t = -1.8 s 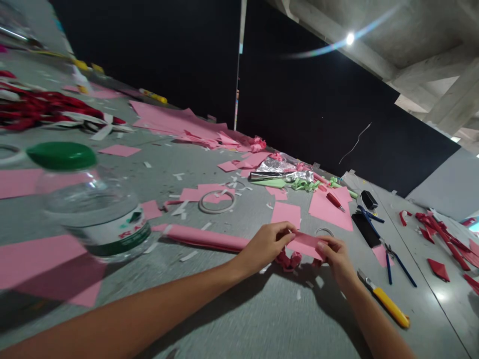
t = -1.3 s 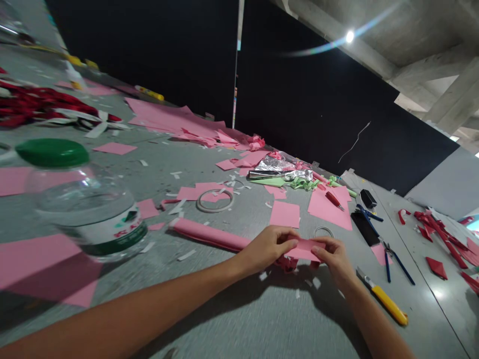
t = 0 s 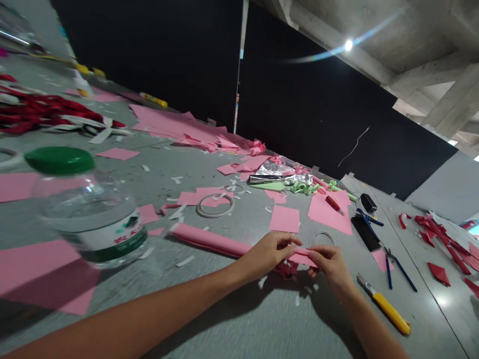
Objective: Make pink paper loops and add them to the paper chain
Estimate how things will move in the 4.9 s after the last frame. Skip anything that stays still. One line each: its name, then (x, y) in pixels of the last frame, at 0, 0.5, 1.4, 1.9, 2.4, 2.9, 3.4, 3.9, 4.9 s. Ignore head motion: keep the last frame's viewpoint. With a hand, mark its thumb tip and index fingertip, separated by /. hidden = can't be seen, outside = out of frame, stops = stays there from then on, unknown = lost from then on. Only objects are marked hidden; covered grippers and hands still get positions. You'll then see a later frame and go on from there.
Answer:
folded pink paper strip: (302, 256) (301, 258) (303, 259) (301, 261) (300, 265) (302, 257) (302, 258) (301, 250) (306, 241)
left hand: (299, 249)/(302, 249) (299, 250)/(301, 258) (300, 247)/(294, 261) (301, 250)/(294, 265) (302, 255)/(297, 268) (297, 243)/(286, 257) (298, 246)/(292, 259) (300, 257)/(307, 244) (298, 246)/(298, 247)
right hand: (307, 252)/(303, 254) (305, 253)/(301, 255) (305, 255)/(300, 256) (305, 255)/(304, 267) (303, 258)/(299, 266) (308, 253)/(308, 262) (308, 252)/(306, 261) (310, 247)/(308, 258) (314, 251)/(312, 246)

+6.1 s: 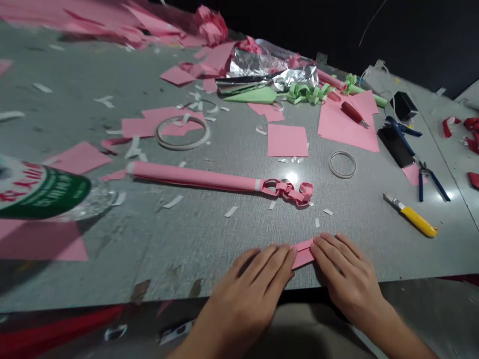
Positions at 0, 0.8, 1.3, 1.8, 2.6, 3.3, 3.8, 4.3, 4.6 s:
folded pink paper strip: (302, 254) (299, 249) (296, 249) (296, 249) (296, 248) (302, 248) (300, 249) (300, 246) (305, 244)
left hand: (281, 277)/(294, 254) (273, 272)/(297, 260) (273, 281)/(294, 263) (282, 286)/(294, 265) (296, 288)/(300, 257) (291, 288)/(298, 258) (280, 287)/(288, 260) (308, 292)/(302, 254) (306, 293)/(302, 250)
right hand: (329, 262)/(308, 250) (318, 255)/(307, 254) (320, 251)/(306, 253) (317, 250)/(304, 250) (315, 245)/(304, 249) (324, 268)/(308, 255) (326, 273)/(309, 254) (318, 272)/(301, 248) (301, 279)/(294, 245)

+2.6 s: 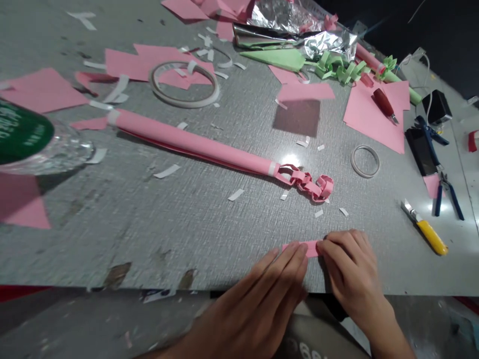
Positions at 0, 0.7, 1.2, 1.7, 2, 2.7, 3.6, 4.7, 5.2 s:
folded pink paper strip: (307, 249) (312, 249) (308, 249) (309, 246) (315, 245) (315, 248) (334, 246) (325, 235) (325, 235)
small white tape roll: (365, 161) (365, 161) (365, 161) (365, 161) (365, 161) (365, 161) (365, 161) (343, 169) (348, 181)
left hand: (302, 293)/(309, 259) (296, 292)/(307, 259) (283, 288)/(295, 259) (313, 298)/(309, 254) (311, 299)/(310, 250) (290, 293)/(301, 256) (300, 292)/(315, 261) (338, 163)/(342, 158) (351, 183)/(342, 182)
right hand: (328, 248)/(314, 251) (331, 273)/(316, 257) (332, 278)/(317, 255) (325, 276)/(310, 247) (304, 279)/(302, 244) (325, 275)/(329, 243) (339, 270)/(356, 244) (358, 174)/(352, 171) (362, 188)/(351, 186)

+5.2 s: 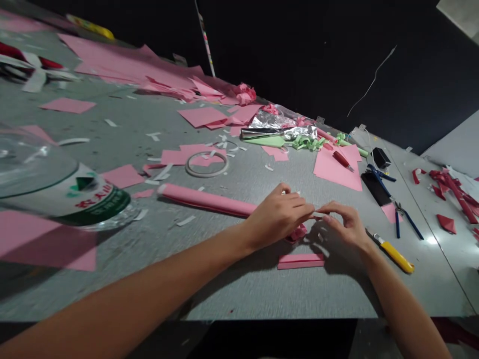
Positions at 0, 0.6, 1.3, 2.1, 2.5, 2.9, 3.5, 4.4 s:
small white tape roll: (317, 215) (316, 220) (313, 207) (321, 199) (316, 201) (322, 198) (333, 196) (331, 202)
left hand: (313, 214)/(310, 215) (310, 216)/(308, 219) (312, 207)/(317, 203) (314, 210)/(317, 208) (313, 211)/(313, 215) (314, 211)/(318, 206) (299, 191)/(302, 191) (314, 213)/(314, 209)
right hand: (322, 217)/(316, 217) (320, 223)/(309, 228) (319, 217)/(312, 221) (316, 213)/(309, 214) (315, 215)/(307, 216) (315, 214)/(307, 216) (325, 211)/(317, 211) (315, 217)/(314, 224)

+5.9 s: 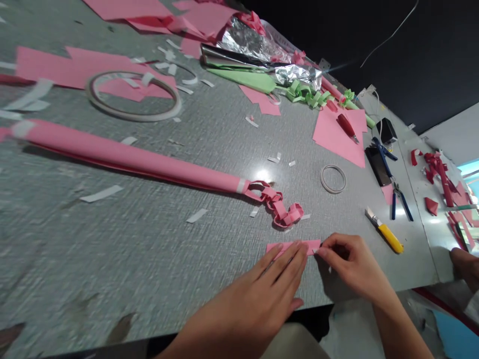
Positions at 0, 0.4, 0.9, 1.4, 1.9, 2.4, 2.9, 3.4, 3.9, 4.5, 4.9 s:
folded pink paper strip: (293, 248) (294, 248) (294, 247) (294, 248) (295, 249) (293, 249) (293, 248) (307, 259) (304, 260) (299, 265) (299, 265)
small white tape roll: (333, 178) (333, 178) (333, 178) (333, 178) (333, 178) (333, 178) (333, 178) (333, 178) (331, 180) (327, 201) (321, 180)
left hand: (303, 292)/(309, 258) (303, 292)/(309, 259) (304, 294)/(310, 258) (303, 294)/(309, 258) (308, 296)/(312, 256) (314, 290)/(311, 258) (314, 292)/(312, 257) (316, 307)/(323, 278) (300, 298)/(305, 279) (326, 205)/(331, 194) (323, 192)/(319, 191)
right hand: (317, 250)/(320, 262) (314, 250)/(317, 265) (315, 248)/(318, 265) (315, 247)/(317, 263) (315, 248)/(317, 261) (318, 245)/(328, 260) (320, 245)/(327, 260) (335, 223)/(331, 227) (329, 193)/(322, 192) (334, 199)/(336, 202) (323, 200)/(314, 207)

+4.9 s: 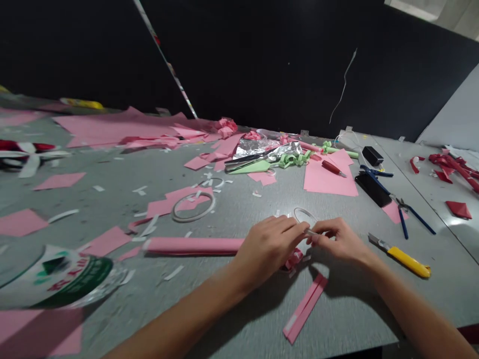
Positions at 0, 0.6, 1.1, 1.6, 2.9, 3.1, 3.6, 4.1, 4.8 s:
small white tape roll: (304, 220) (303, 223) (304, 222) (304, 223) (310, 219) (313, 222) (306, 229) (314, 221) (327, 214)
left hand: (304, 231)/(306, 230) (303, 236)/(308, 234) (303, 237)/(308, 235) (305, 237)/(309, 235) (304, 233)/(309, 229) (307, 236)/(308, 236) (305, 235)/(306, 240) (308, 234)/(309, 228) (305, 229)/(304, 224)
right hand: (312, 236)/(306, 245) (311, 243)/(308, 256) (312, 244)/(309, 256) (312, 243)/(309, 257) (308, 239)/(304, 250) (308, 240)/(304, 250) (308, 237)/(306, 249) (307, 237)/(306, 251) (320, 224)/(317, 223)

